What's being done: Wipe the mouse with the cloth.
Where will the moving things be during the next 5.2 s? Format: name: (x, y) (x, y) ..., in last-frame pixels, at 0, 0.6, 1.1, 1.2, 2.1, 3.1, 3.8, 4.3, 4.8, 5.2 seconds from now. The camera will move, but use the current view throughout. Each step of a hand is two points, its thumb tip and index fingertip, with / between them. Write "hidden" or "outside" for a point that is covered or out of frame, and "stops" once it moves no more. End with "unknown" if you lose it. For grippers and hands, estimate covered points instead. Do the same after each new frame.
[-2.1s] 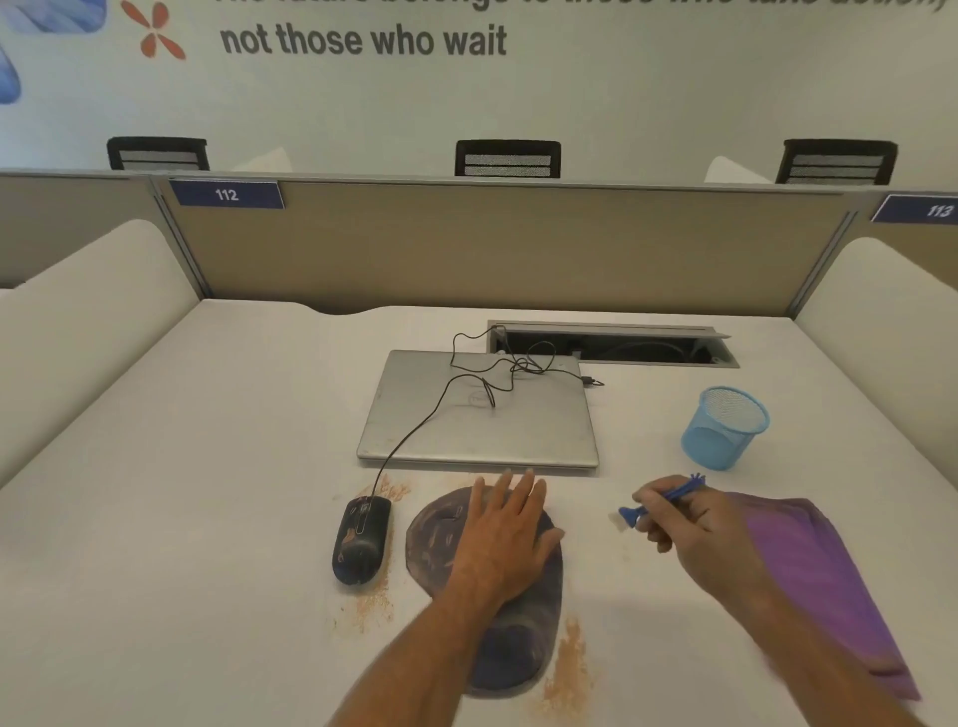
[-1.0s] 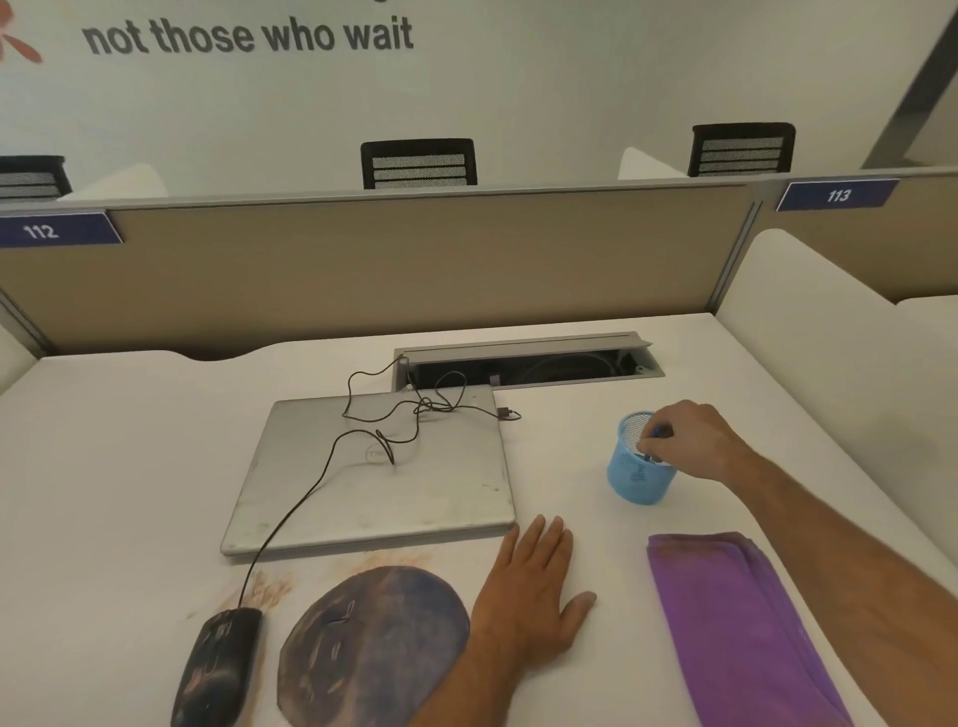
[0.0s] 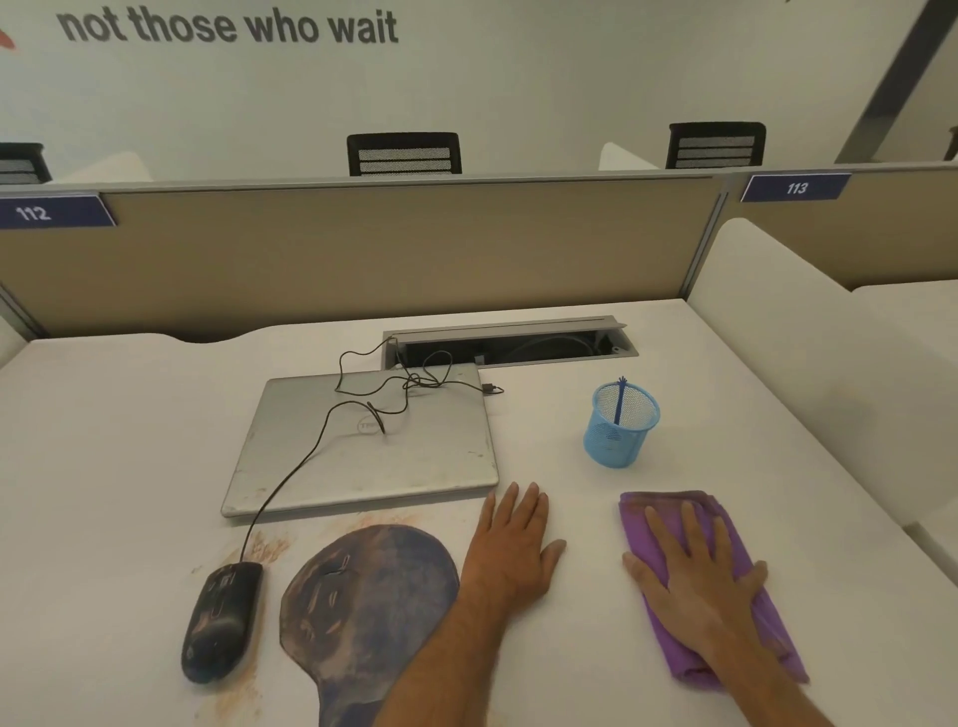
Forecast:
purple cloth: (707, 585) (663, 553) (333, 560) (275, 580) (268, 575) (248, 611) (247, 613) (287, 534) (239, 542) (246, 639)
black wired mouse: (222, 621) (222, 621) (222, 611) (222, 612) (219, 615) (215, 629) (204, 634) (208, 617) (191, 625) (202, 619)
left hand: (556, 536)/(539, 488) (431, 545)/(406, 488) (242, 624)/(176, 594) (245, 636)/(185, 620) (245, 636)/(170, 655) (242, 636)/(181, 653) (240, 638)/(169, 660) (242, 630)/(181, 651) (146, 584)/(145, 581) (187, 610)/(260, 553)
right hand: (635, 554)/(654, 511) (661, 532)/(637, 490) (356, 525)/(287, 513) (283, 543)/(218, 552) (263, 559)/(196, 571) (242, 609)/(168, 622) (237, 601)/(170, 618) (253, 558)/(211, 544) (261, 516)/(190, 493) (249, 669)/(169, 639)

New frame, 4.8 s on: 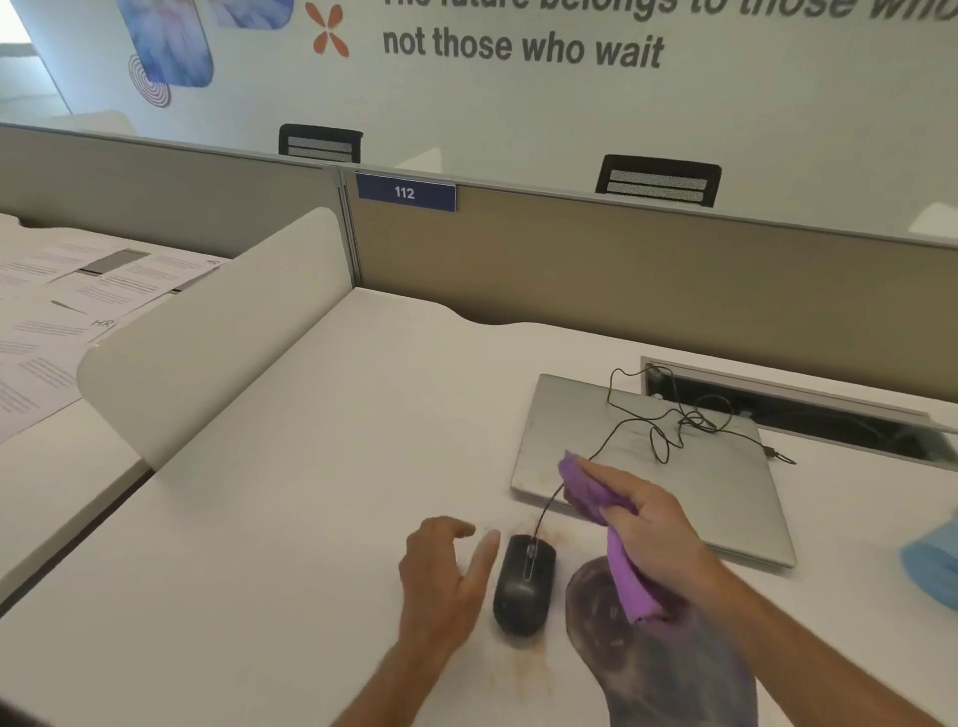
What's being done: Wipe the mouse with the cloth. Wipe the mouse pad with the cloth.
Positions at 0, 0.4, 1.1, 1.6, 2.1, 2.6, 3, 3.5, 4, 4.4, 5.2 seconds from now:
purple cloth: (615, 537) (568, 621) (562, 632) (567, 642) (578, 651) (582, 673) (702, 598) (781, 681) (735, 682) (751, 670) (724, 634)
left hand: (500, 534)/(483, 527) (488, 562)/(551, 538) (509, 557)/(542, 554) (507, 553)/(551, 558) (504, 551)/(552, 556) (497, 554)/(554, 553) (504, 559)/(568, 542) (607, 655)/(587, 543) (604, 714)/(599, 679) outside/(587, 679) outside/(586, 671)
right hand: (601, 513)/(561, 471) (549, 645)/(498, 586) (536, 630)/(491, 590) (561, 685)/(509, 643) (553, 724)/(509, 660) (558, 701)/(505, 670) (701, 577)/(663, 534) (726, 644)/(691, 601) (683, 673)/(644, 628) (695, 647)/(652, 608) (672, 616)/(630, 577)

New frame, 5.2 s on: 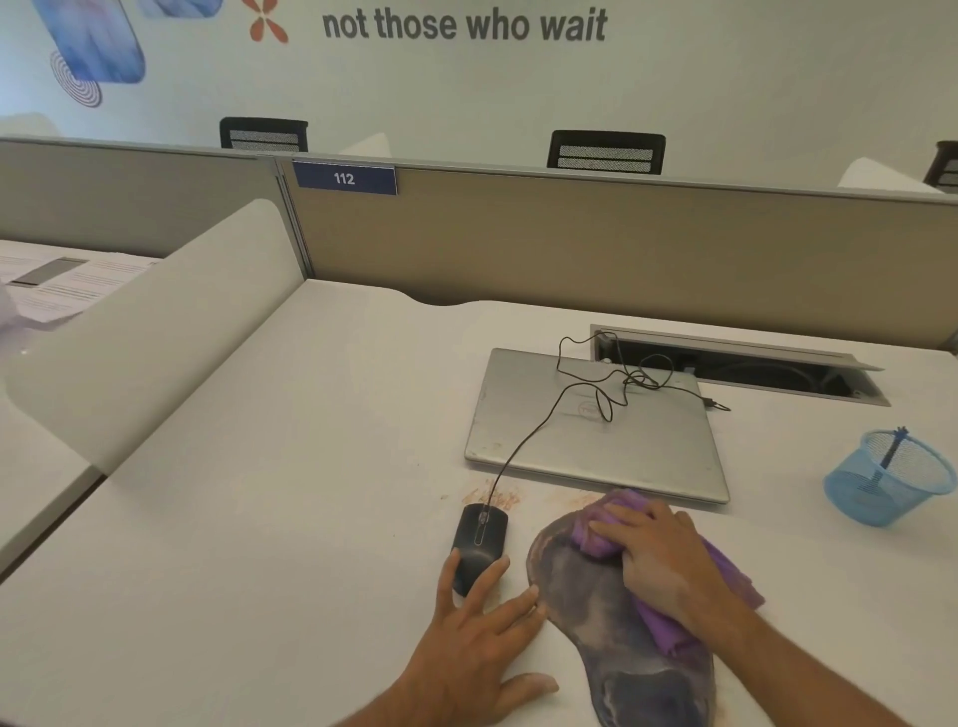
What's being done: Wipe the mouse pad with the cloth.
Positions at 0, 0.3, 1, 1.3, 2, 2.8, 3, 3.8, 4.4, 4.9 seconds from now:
purple cloth: (659, 567) (642, 570) (598, 589) (633, 567) (612, 593) (642, 567) (674, 555) (659, 581) (652, 580) (630, 599)
left hand: (550, 680)/(537, 615) (549, 679)/(539, 615) (553, 687)/(544, 617) (554, 685)/(544, 620) (559, 684)/(535, 597) (568, 689)/(543, 606) (568, 686)/(543, 605) (565, 672)/(537, 607) stops
right hand: (613, 556)/(575, 526) (598, 568)/(564, 537) (559, 609)/(534, 573) (584, 565)/(558, 522) (556, 594)/(534, 542) (581, 568)/(573, 517) (607, 553)/(597, 500) (588, 566)/(580, 511) (599, 568)/(575, 513) (601, 575)/(557, 547)

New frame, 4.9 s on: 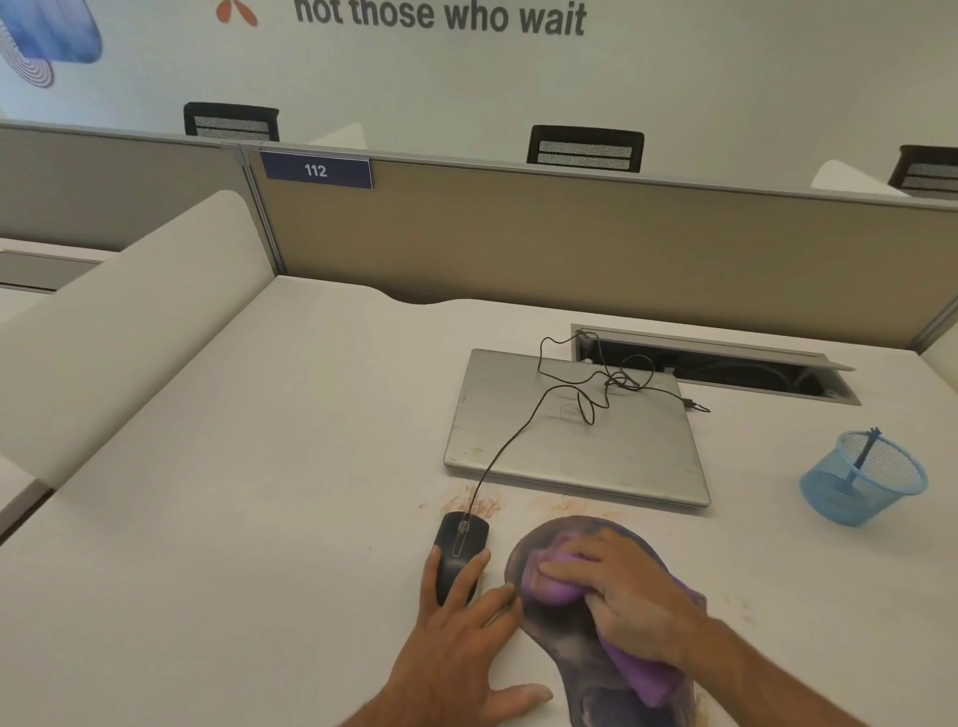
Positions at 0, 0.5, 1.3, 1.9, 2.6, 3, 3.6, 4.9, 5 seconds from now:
purple cloth: (614, 609) (595, 609) (643, 597) (703, 584) (698, 571) (784, 608) (775, 628) (808, 723) (785, 724)
left hand: (546, 689)/(525, 612) (549, 687)/(530, 614) (535, 664)/(521, 604) (527, 660)/(521, 606) (531, 659)/(519, 598) (530, 654)/(519, 601) (527, 618)/(519, 617) (604, 668)/(527, 633) (605, 669)/(526, 629)
right hand: (585, 584)/(539, 556) (551, 595)/(515, 557) (603, 595)/(563, 552) (652, 562)/(607, 526) (658, 558)/(610, 530) (694, 596)/(666, 582) (688, 632)/(664, 626) (734, 718)/(675, 693) (723, 722)/(665, 690)

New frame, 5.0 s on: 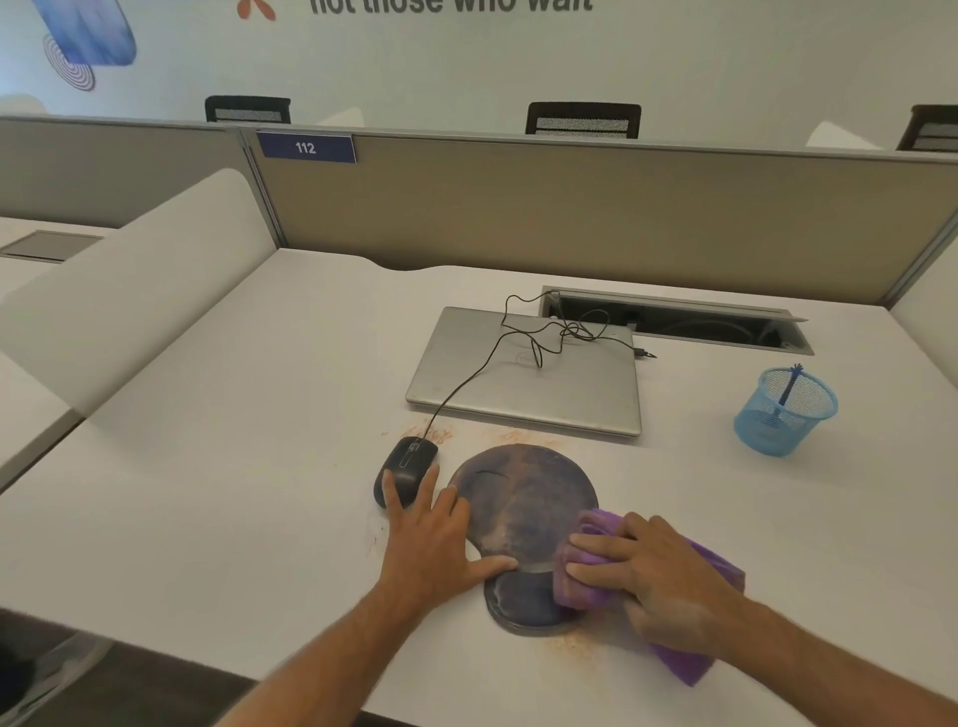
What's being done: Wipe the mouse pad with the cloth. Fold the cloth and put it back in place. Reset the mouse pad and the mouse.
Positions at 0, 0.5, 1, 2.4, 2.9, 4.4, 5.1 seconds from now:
purple cloth: (651, 588) (656, 598) (671, 592) (608, 721) outside (844, 602) (852, 593)
left hand: (515, 553)/(462, 530) (510, 551)/(462, 521) (513, 553)/(466, 510) (514, 552)/(463, 511) (503, 521)/(466, 491) (767, 561)/(745, 524) (558, 482)/(530, 441)
right hand: (602, 588)/(557, 563) (614, 620)/(567, 581) (624, 595)/(586, 555) (562, 721)/(516, 693) outside (891, 579)/(886, 537) (615, 499)/(650, 475)

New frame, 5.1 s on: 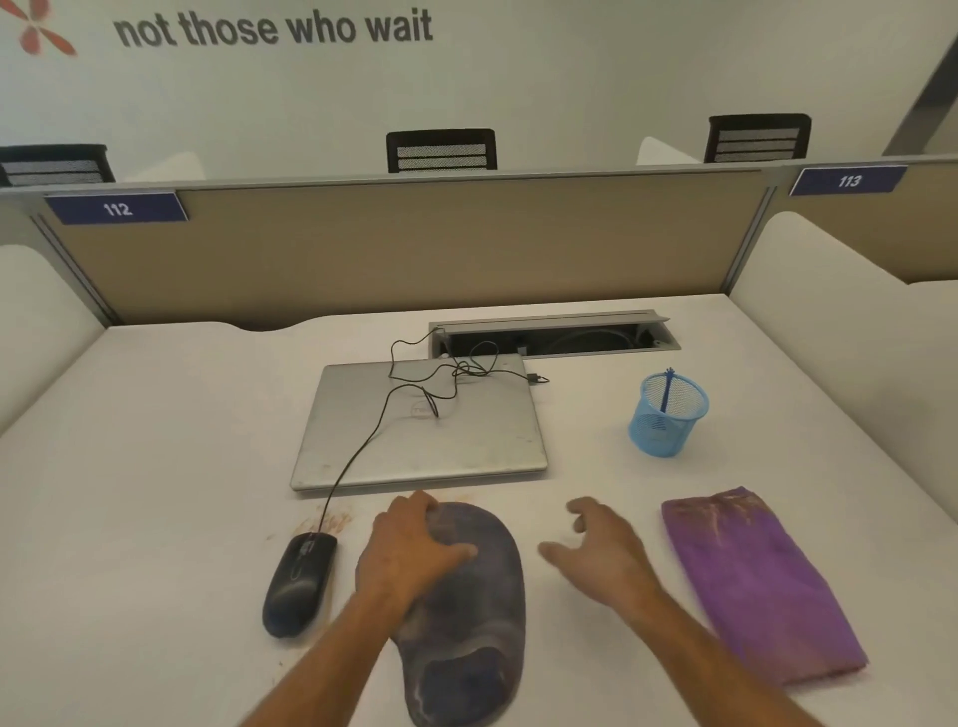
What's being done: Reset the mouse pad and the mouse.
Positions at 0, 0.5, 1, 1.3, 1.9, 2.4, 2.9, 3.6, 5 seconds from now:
black wired mouse: (299, 583) (299, 583) (299, 583) (299, 583) (299, 583) (299, 583) (291, 586) (308, 569) (572, 526)
dark mouse pad with wrist rest: (452, 604) (455, 600) (489, 593) (567, 587) (594, 583) stops
left hand: (471, 548)/(436, 506) (444, 594)/(384, 510) (425, 568)/(424, 499) (500, 550)/(491, 507) (530, 540)/(508, 501) (422, 488)/(408, 470) (265, 532)/(251, 496) (263, 531)/(250, 495) (462, 521)/(422, 465)
right hand: (531, 550)/(561, 511) (473, 587)/(510, 535) (553, 563)/(549, 546) (623, 558)/(619, 529) (652, 537)/(654, 509) (464, 489)/(478, 459) (263, 562)/(291, 513) (274, 582)/(286, 520) (540, 535)/(547, 485)

